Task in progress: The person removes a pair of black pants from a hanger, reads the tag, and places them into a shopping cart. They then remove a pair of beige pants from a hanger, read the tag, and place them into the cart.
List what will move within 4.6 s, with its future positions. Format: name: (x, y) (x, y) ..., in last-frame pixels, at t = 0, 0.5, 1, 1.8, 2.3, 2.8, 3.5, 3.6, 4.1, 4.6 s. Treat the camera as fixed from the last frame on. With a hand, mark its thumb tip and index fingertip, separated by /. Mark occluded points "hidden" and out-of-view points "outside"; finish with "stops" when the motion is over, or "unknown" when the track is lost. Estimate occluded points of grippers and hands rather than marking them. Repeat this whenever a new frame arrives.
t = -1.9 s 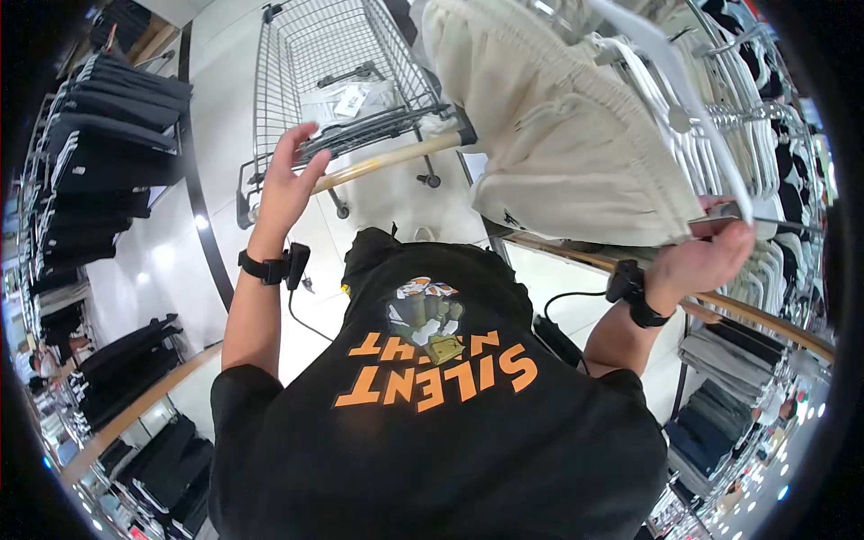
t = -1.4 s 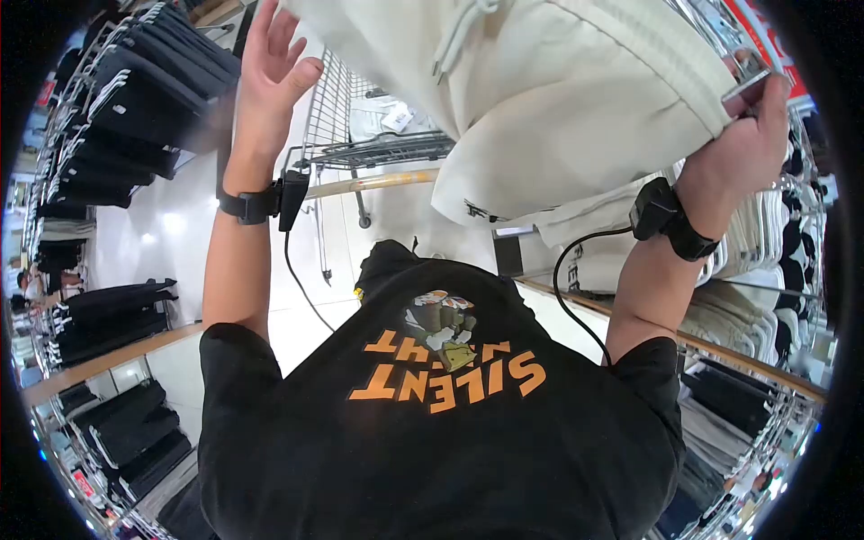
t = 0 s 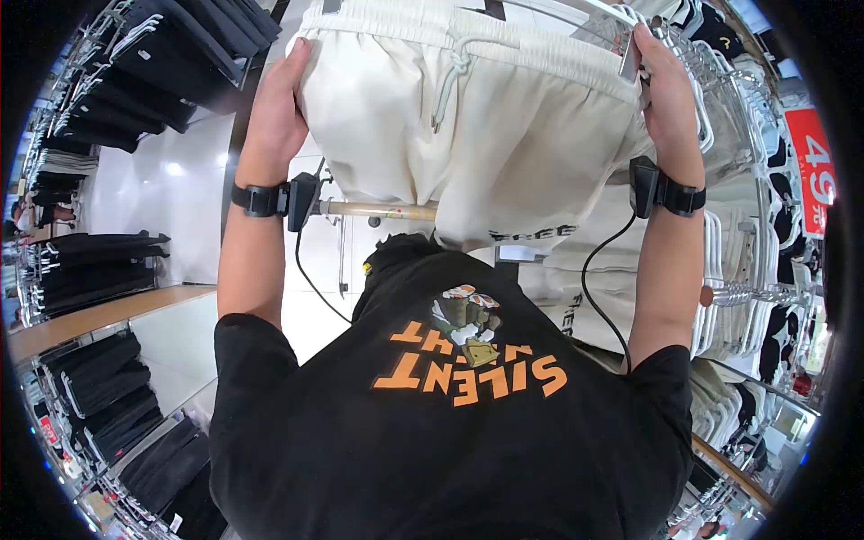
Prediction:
cream drawstring shorts: (466, 121) (470, 107) (506, 169) (524, 199) (514, 188) (501, 156) (503, 144) (504, 152) (505, 157) (509, 175)
white clip hanger: (594, 11) outside (624, 91) (660, 139) (642, 137) (628, 116) (638, 118) (641, 124) (640, 126) (644, 137)
left hand: (300, 40)/(337, 39) (397, 121)/(395, 80) (544, 239)/(590, 211) (480, 77)/(484, 70) (420, 75)/(444, 75) (398, 102)/(422, 84) (398, 85)/(426, 73) (401, 79)/(425, 73) (452, 95)/(466, 77) (451, 111)/(461, 111)
right hand: (637, 30)/(616, 29) (609, 25)/(584, 27) (592, 39)/(569, 53) (589, 19)/(573, 42) (566, 3)/(547, 37) outside/(526, 21) outside/(543, 19) outside/(545, 21) outside/(547, 25) outside/(558, 33)

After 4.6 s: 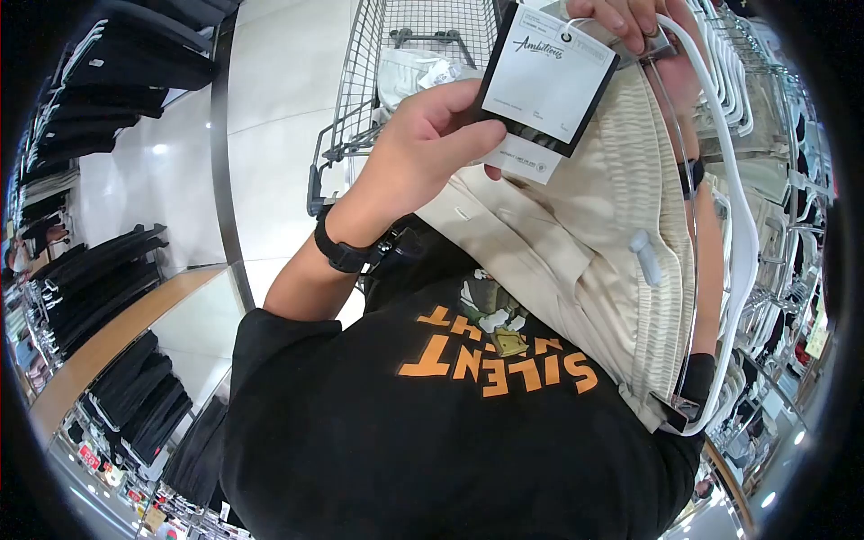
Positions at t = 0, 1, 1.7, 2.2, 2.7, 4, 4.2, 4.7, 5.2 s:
cream drawstring shorts: (581, 236) (463, 143) (436, 91) (405, 61) (384, 94) (436, 88) (435, 67) (437, 56) (434, 79)
white clip hanger: (740, 223) (518, 3) outside outside (507, 39) (540, 41) (570, 76) (611, 117) (485, 121)
left hand: (503, 127)/(513, 123) (330, 108)/(425, 68) (144, 4)/outside (234, 3)/outside (393, 58)/(376, 43) (420, 69)/(422, 50) (448, 24)/(456, 1) outside (490, 196)/(501, 149)
right hand: outside/(663, 38) (617, 5)/(599, 16) outside outside (579, 117)/(578, 92) (516, 57)/(528, 31) (551, 85)/(566, 55) (591, 124)/(612, 95) (475, 143)/(481, 99)

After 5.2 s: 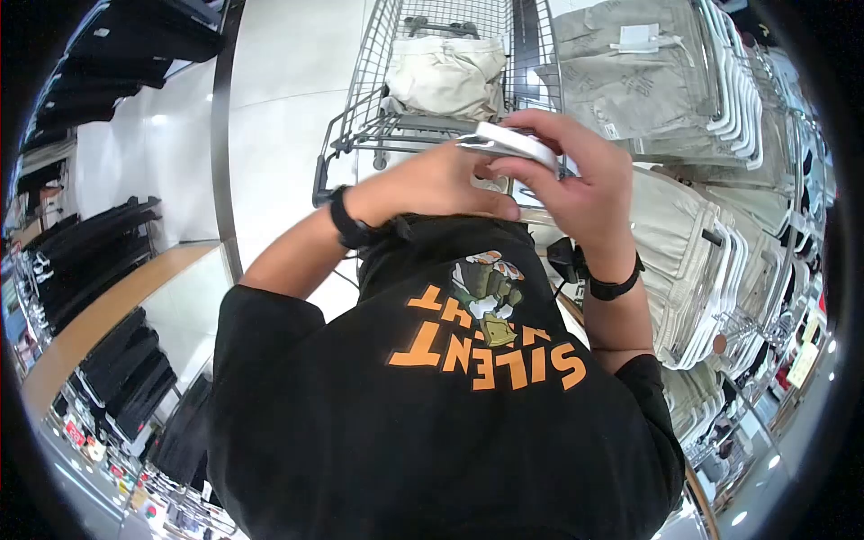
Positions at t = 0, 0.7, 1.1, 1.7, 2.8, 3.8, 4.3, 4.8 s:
white clip hanger: (513, 143) (390, 153) (405, 239) (424, 236) (357, 231) stops
beige drawstring shorts: (661, 250) (661, 250) (661, 250) (661, 250) (661, 250) (661, 250) (649, 322) (637, 317)
white clip hanger: (713, 283) (713, 283) (713, 283) (713, 283) (713, 283) (713, 283) (702, 292) (683, 278)
left hand: (504, 214)/(519, 166) (306, 166)/(349, 133) (376, 267)/(396, 250) (361, 281)/(340, 268) (369, 275)/(348, 259) (487, 308)/(498, 294) (494, 297)/(503, 283) (493, 296)/(506, 278)
right hand: (501, 167)/(513, 122) (500, 193)/(506, 153) (493, 271)/(497, 263) (467, 273)/(477, 267) (465, 237)/(466, 241) (681, 354)/(692, 358) (679, 356)/(677, 352) (673, 363)/(673, 358)

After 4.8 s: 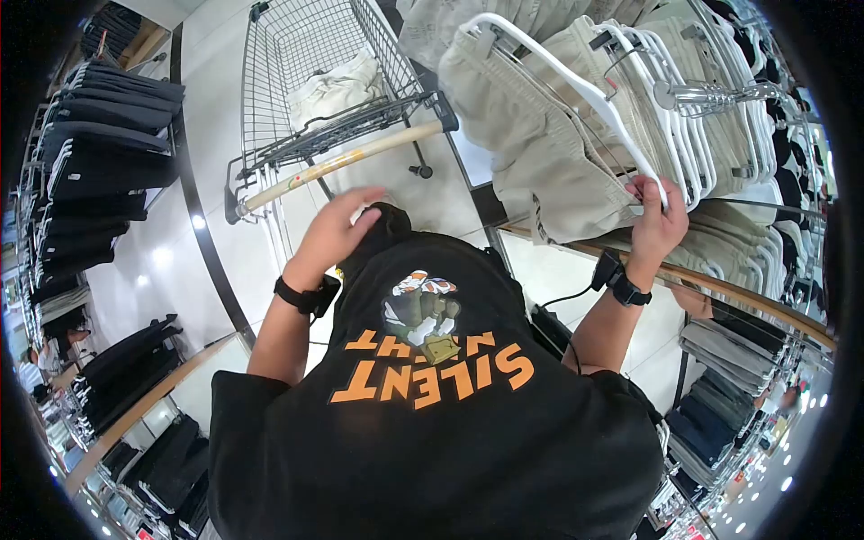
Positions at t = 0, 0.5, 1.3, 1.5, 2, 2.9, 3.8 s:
beige drawstring shorts: (533, 142) (520, 84) (290, 66) (309, 66) (364, 119) (339, 142) (389, 85)
white clip hanger: (587, 92) (618, 6) outside outside (293, 54) (290, 101) (342, 15)
left hand: (374, 215)/(378, 193) (248, 42)/outside (52, 151)/(62, 125) (94, 137)/(111, 111) (195, 140)/(211, 132) (276, 129)/(267, 121) (289, 122)/(275, 90)
right hand: (649, 179)/(647, 176) (702, 93)/(696, 84) unknown

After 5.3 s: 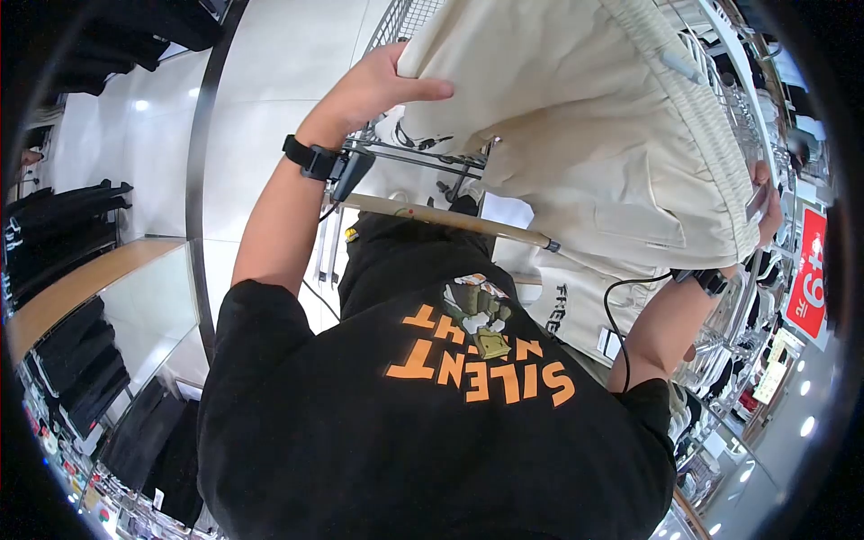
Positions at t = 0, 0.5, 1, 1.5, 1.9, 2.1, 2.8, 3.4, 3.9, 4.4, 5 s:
beige drawstring shorts: (594, 135) (590, 128) (562, 157) (558, 178) (570, 187) (563, 179) (552, 161) (530, 156) (532, 166) (507, 174) (502, 176)
white clip hanger: (740, 67) (730, 64) (678, 69) (594, 73) (600, 83) (588, 90) (584, 71) (540, 75) (520, 95) (494, 123) (500, 114)
left hand: (448, 90)/(443, 69) (441, 78)/(434, 63) (426, 69)/(405, 40) (500, 37)/(445, 40) (475, 22)/(494, 36) (469, 17)/(491, 32) (450, 44)/(459, 39) (420, 52)/(402, 37) (411, 64)/(406, 52) (407, 113)/(395, 111) (436, 109)/(448, 109)
right hand: (772, 192)/(758, 178) (771, 202)/(756, 188) (752, 245)/(727, 213) (693, 244)/(668, 208) (683, 250)/(664, 220) (670, 251)/(652, 219) (680, 213)/(660, 196) (641, 205)/(639, 192) (615, 221)/(620, 205) (592, 224)/(598, 211) (580, 205)/(585, 194)

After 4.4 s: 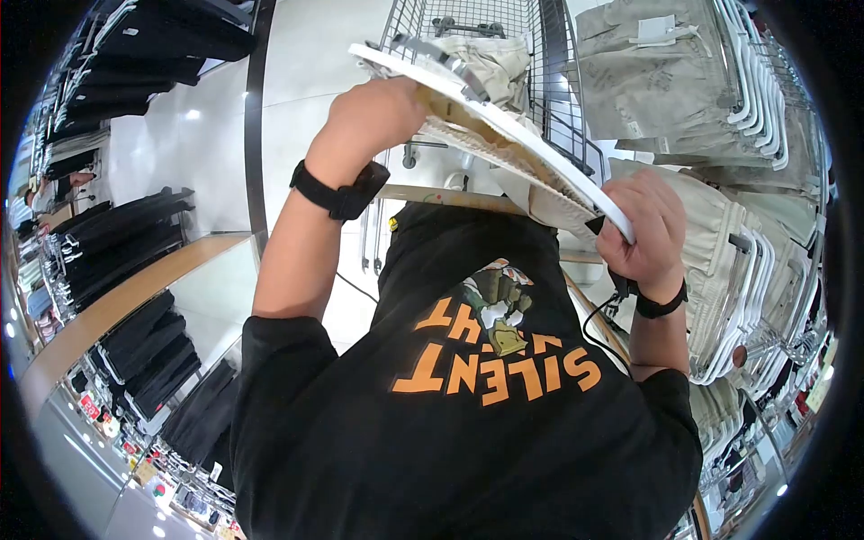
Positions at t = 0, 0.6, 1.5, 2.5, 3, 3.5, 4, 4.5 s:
beige drawstring shorts: (513, 159) (516, 159) (526, 159) (513, 137) (485, 98) (488, 125) (495, 156) (497, 143)
white clip hanger: (479, 108) (493, 94) (501, 79) (504, 51) (425, 71) (428, 90) (460, 108) (448, 103)
left hand: (409, 106)/(401, 105) (448, 95)/(463, 92) (473, 77)/(487, 83) (454, 50)/(445, 46) (409, 35)/(431, 33) (417, 9)/(450, 31) (474, 19)/(494, 43) (479, 19)/(487, 35)
right hand: (608, 212)/(612, 196) (598, 188)/(601, 176) (599, 169)/(600, 157) (592, 146)/(594, 135) (488, 184)/(499, 169) (472, 210)/(480, 161) (493, 53)/(504, 32) (540, 31)/(525, 33)

